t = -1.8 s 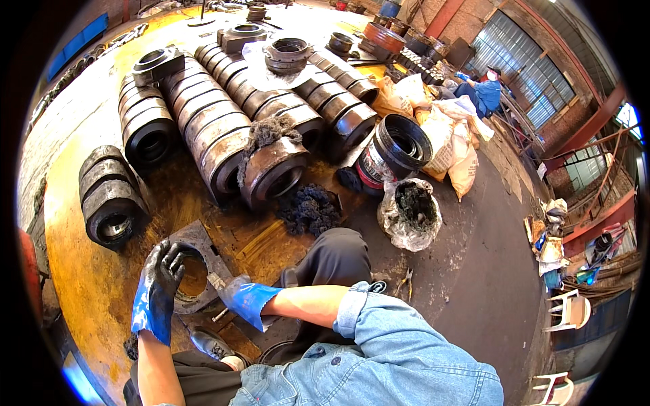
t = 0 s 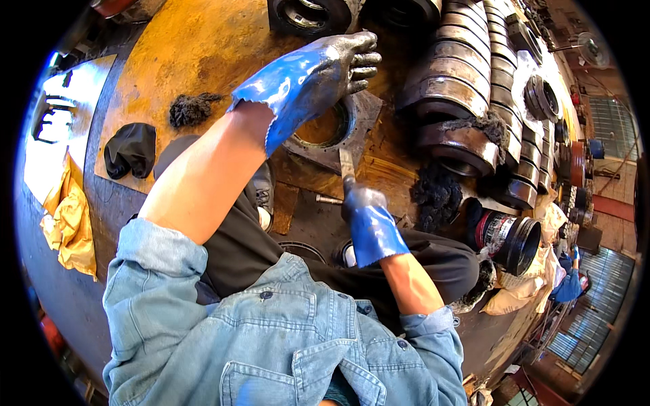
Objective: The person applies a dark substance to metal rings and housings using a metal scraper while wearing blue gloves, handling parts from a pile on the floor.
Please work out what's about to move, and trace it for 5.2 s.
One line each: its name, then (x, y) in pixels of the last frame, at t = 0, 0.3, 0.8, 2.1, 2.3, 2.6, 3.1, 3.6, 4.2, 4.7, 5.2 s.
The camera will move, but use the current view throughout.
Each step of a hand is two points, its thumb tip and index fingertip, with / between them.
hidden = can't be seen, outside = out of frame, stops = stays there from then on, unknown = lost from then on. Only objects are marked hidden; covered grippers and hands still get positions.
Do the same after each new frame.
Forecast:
flat metal scraper: (347, 171) (352, 167) (357, 161) (355, 166) (357, 159) (358, 164) (365, 147) (360, 158) (367, 131) (369, 129) (382, 120)
long silver bolt: (329, 200) (335, 195) (346, 188) (341, 197) (348, 180) (345, 193) (353, 167) (345, 187) (350, 148) (353, 151) (366, 135)
left hand: (368, 35)/(375, 46) (355, 31)/(369, 39) (362, 22)/(374, 30) (365, 19)/(378, 33) (351, 17)/(367, 22) (373, 16)/(385, 29) (358, 13)/(370, 27) (351, 16)/(366, 28) (353, 16)/(371, 30) (342, 7)/(364, 18) (344, 5)/(366, 16)
right hand: (354, 195)/(357, 185) (360, 187)/(361, 183) (363, 176)/(366, 179) (362, 194)/(362, 174) (369, 178)/(365, 169) (361, 177)/(367, 189) (370, 158)/(373, 165) (366, 174)/(369, 176) (373, 148)/(371, 146) (373, 145)/(373, 146) (383, 136)/(384, 138)

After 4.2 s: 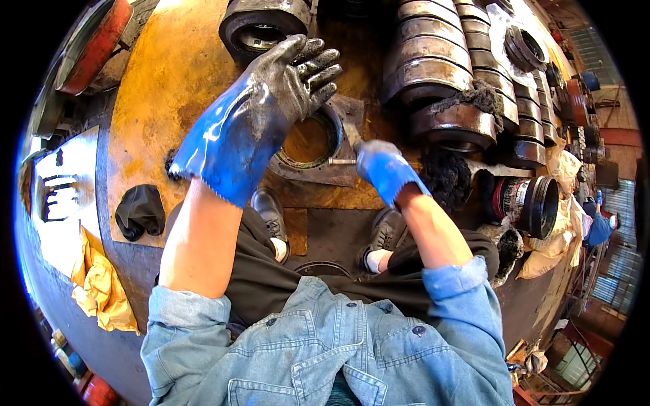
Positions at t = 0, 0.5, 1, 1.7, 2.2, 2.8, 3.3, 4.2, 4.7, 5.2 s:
flat metal scraper: (354, 140) (356, 136) (366, 124) (367, 133) (365, 144) (366, 126) (366, 135) (363, 119) (366, 134) (349, 115)
long silver bolt: (342, 161) (346, 162) (355, 143) (361, 153) (361, 166) (356, 145) (358, 158) (359, 144) (374, 168) (358, 143)
left hand: (293, 39)/(320, 44) (280, 33)/(308, 34) (281, 30)/(309, 30) (267, 27)/(296, 27) (273, 19)/(304, 21) (279, 28)/(305, 32) (264, 22)/(294, 24) (252, 19)/(282, 19) (216, 19)/(248, 11) (233, 17)/(263, 12)
right hand: (364, 155)/(362, 153) (364, 151)/(365, 152) (372, 140)/(373, 142) (377, 150)/(376, 146) (375, 155)/(375, 155) (372, 143)/(371, 142) (376, 150)/(375, 149) (375, 135)/(374, 134) (379, 147)/(383, 148) (362, 122)/(366, 124)

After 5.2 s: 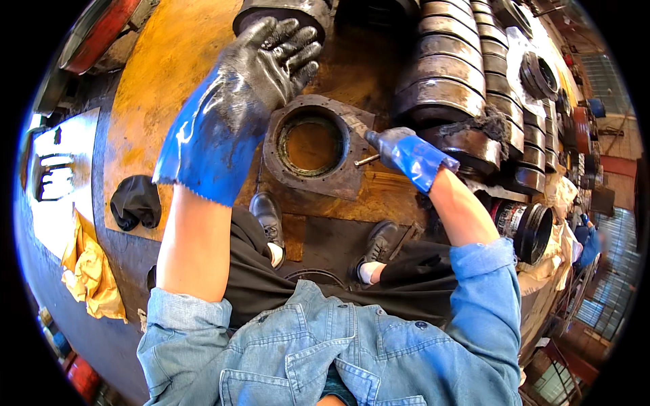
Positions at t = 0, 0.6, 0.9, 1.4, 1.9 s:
flat metal scraper: (363, 131) (350, 123) (344, 121) (369, 146) (367, 137)
long silver bolt: (368, 160) (343, 151) (338, 146) (363, 177) (364, 168)
right hand: (375, 140)/(378, 141) (362, 138)/(359, 133) (357, 136)/(353, 131) (382, 169)/(377, 155) (381, 158)/(376, 146)

